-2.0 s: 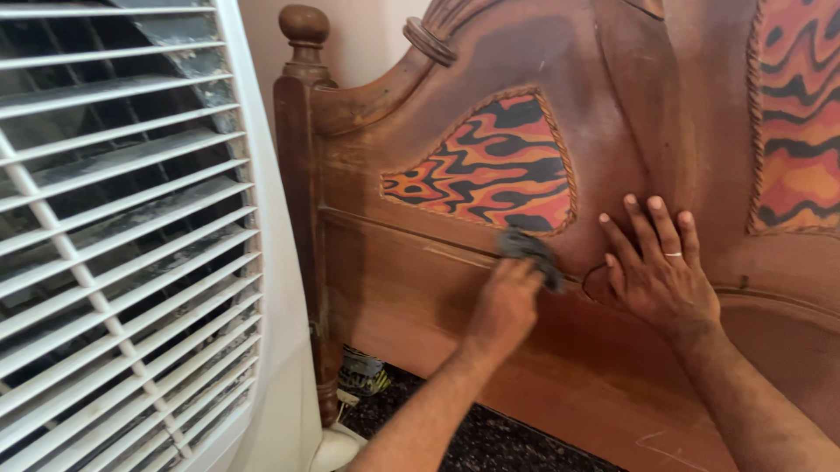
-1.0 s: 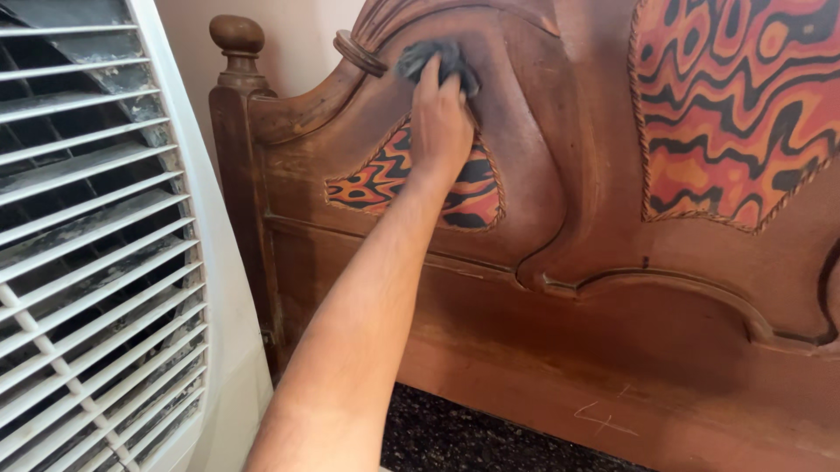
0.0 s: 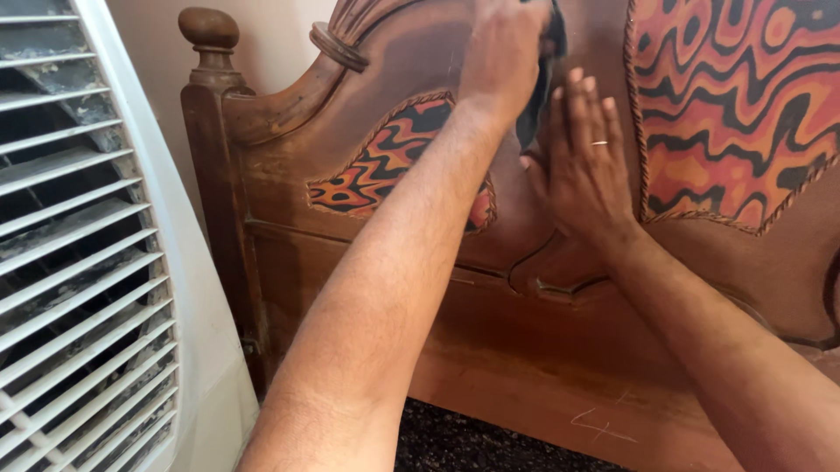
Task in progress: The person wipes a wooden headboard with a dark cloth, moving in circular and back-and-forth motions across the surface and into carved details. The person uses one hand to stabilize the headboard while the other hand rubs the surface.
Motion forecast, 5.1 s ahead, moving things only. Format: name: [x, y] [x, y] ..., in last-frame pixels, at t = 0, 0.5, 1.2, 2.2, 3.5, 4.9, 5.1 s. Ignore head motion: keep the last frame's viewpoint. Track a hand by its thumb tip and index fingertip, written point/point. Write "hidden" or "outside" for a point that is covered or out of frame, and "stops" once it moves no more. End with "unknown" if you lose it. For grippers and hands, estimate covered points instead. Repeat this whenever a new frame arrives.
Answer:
dark grey cloth: [543, 66] [481, 57] [403, 47] [467, 286] [284, 237] [372, 263] [311, 245]
right hand: [525, 156]/[561, 89] [527, 159]/[555, 94] [535, 163]/[561, 93] [535, 159]/[561, 95] [548, 150]/[566, 95] [564, 147]/[577, 105] [565, 151]/[578, 101]

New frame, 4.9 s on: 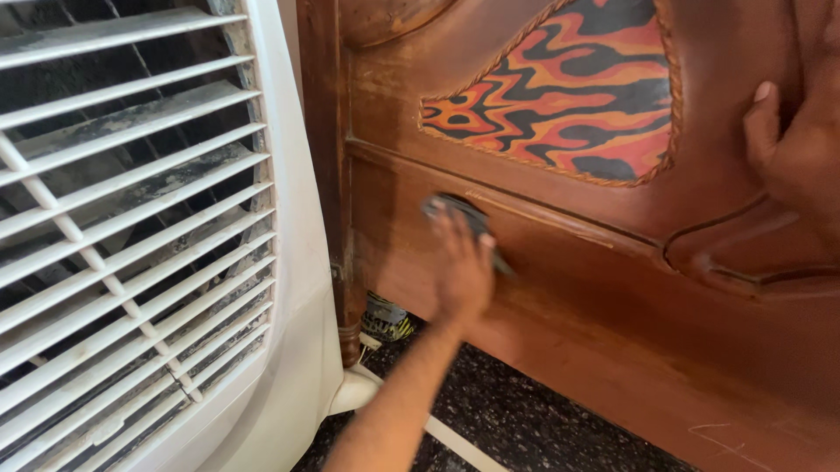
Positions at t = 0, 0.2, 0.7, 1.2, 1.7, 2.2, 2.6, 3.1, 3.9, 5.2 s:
dark grey cloth: [459, 220] [390, 190] [458, 236] [461, 233] [409, 237] [466, 259] [433, 253] [452, 245] [442, 210] [522, 264]
left hand: [488, 238]/[453, 208] [412, 193]/[382, 177] [491, 260]/[457, 234] [486, 259]/[457, 226] [442, 244]/[404, 230] [494, 283]/[461, 252] [474, 267]/[438, 244] [473, 266]/[447, 238] [469, 228]/[445, 198] [550, 309]/[532, 268]
right hand: [768, 99]/[831, 33] [766, 106]/[824, 29] [724, 108]/[750, 25] [572, 266]/[539, 216] [574, 261]/[544, 217] [574, 258]/[548, 212] [569, 257]/[546, 209] [566, 256]/[545, 208] [569, 256]/[548, 207] [579, 255]/[550, 208]

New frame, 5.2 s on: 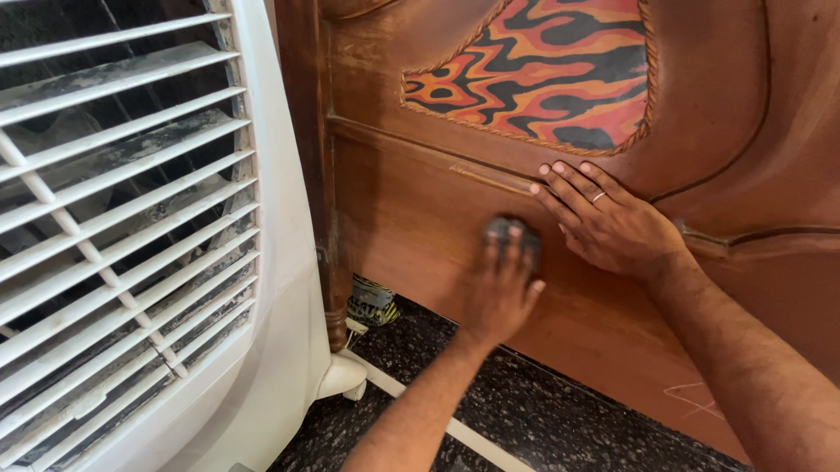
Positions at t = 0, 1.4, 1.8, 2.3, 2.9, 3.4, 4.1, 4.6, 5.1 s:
dark grey cloth: [512, 240] [451, 237] [533, 262] [390, 233] [530, 235] [454, 236] [483, 278] [469, 209] [625, 261]
left hand: [540, 283]/[521, 243] [498, 271]/[464, 237] [551, 319]/[546, 274] [424, 236]/[391, 221] [565, 285]/[548, 244] [476, 277]/[472, 248] [478, 271]/[476, 260] [480, 294]/[456, 245] [492, 288]/[509, 232]
right hand: [567, 227]/[538, 180] [569, 227]/[539, 181] [573, 226]/[541, 180] [571, 225]/[545, 181] [574, 229]/[548, 182] [575, 233]/[543, 184] [496, 290]/[486, 256] [488, 249]/[475, 225] [659, 312]/[633, 279]

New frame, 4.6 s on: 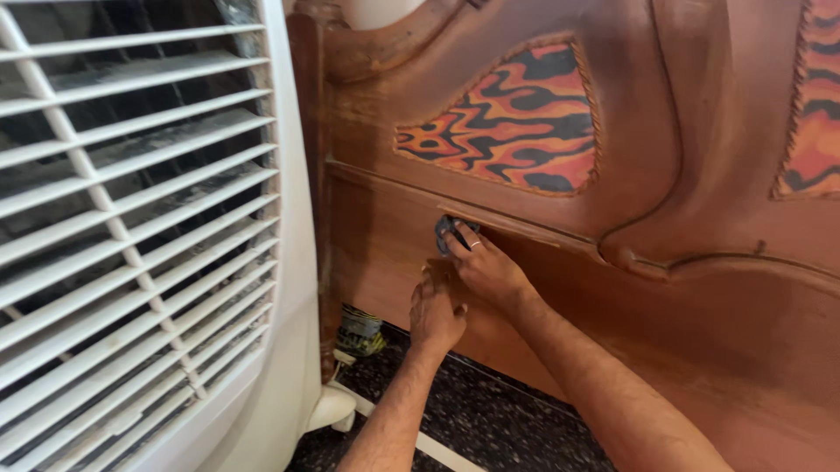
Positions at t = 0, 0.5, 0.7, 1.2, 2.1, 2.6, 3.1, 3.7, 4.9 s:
dark grey cloth: [453, 235] [582, 278] [598, 289] [485, 265] [558, 297] [529, 259] [590, 315] [511, 292] [519, 296]
left hand: [463, 309]/[442, 266] [473, 302]/[486, 254] [471, 283]/[498, 232] [470, 277]/[486, 233] [459, 302]/[474, 242] [455, 299]/[477, 243] stops
right hand: [469, 269]/[458, 249] [611, 321]/[590, 293] [599, 337]/[586, 311] [480, 315]/[473, 297] [565, 340]/[544, 311] [547, 296]/[517, 264] [604, 357]/[566, 317] [526, 332]/[501, 303] [528, 325]/[502, 300]

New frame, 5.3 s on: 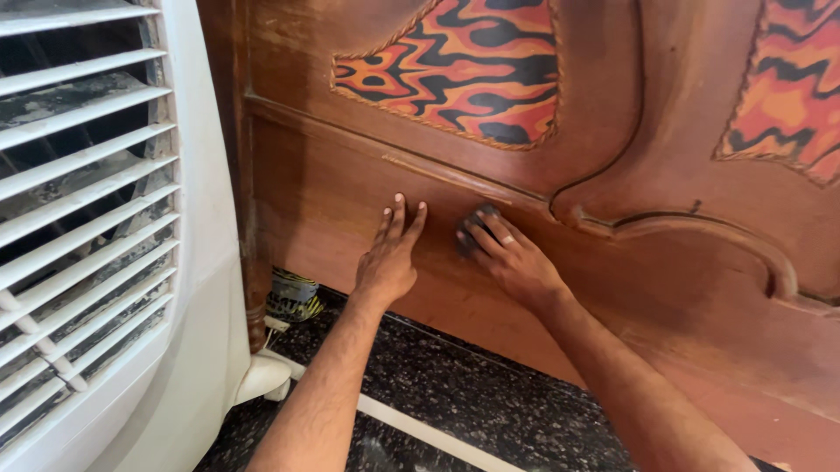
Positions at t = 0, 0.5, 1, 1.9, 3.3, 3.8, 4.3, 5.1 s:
dark grey cloth: [478, 227] [629, 260] [675, 292] [706, 360] [733, 345] [827, 360] outside [768, 353]
left hand: [399, 263]/[423, 202] [478, 257]/[503, 218] [515, 289]/[598, 224] [527, 272]/[604, 225] [603, 326]/[697, 266] [654, 332]/[739, 280] [648, 332]/[715, 276] [643, 325]/[698, 294]
right hand: [490, 261]/[465, 234] [652, 297]/[627, 260] [656, 322]/[671, 279] [673, 382]/[696, 350] [684, 359]/[743, 331] [777, 363]/outside [799, 370]/outside [723, 367]/[780, 344]

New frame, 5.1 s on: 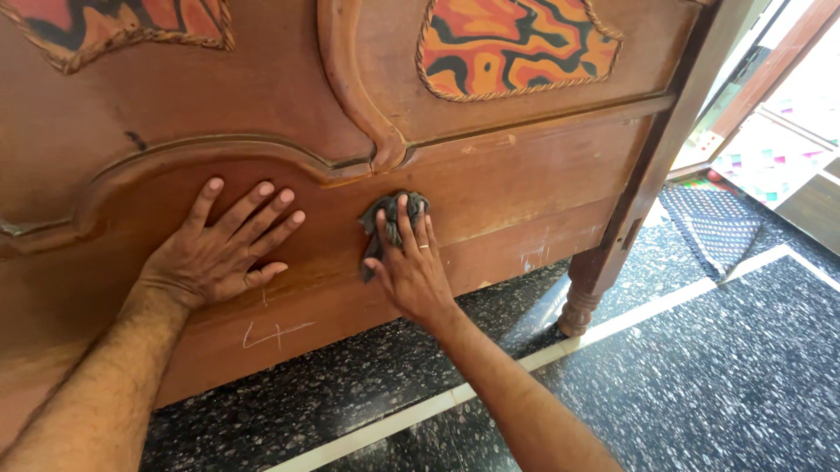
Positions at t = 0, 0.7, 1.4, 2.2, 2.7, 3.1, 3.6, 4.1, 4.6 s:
dark grey cloth: [391, 223] [391, 232] [367, 259] [363, 261] [495, 212] [392, 239] [474, 212] [372, 238] [462, 224]
right hand: [375, 258]/[390, 211] [392, 260]/[391, 220] [380, 285]/[368, 248] [359, 297]/[365, 249] [465, 228]/[508, 195] [385, 277]/[392, 227] [436, 226]/[485, 192] [389, 265]/[368, 238] [455, 231]/[465, 212]

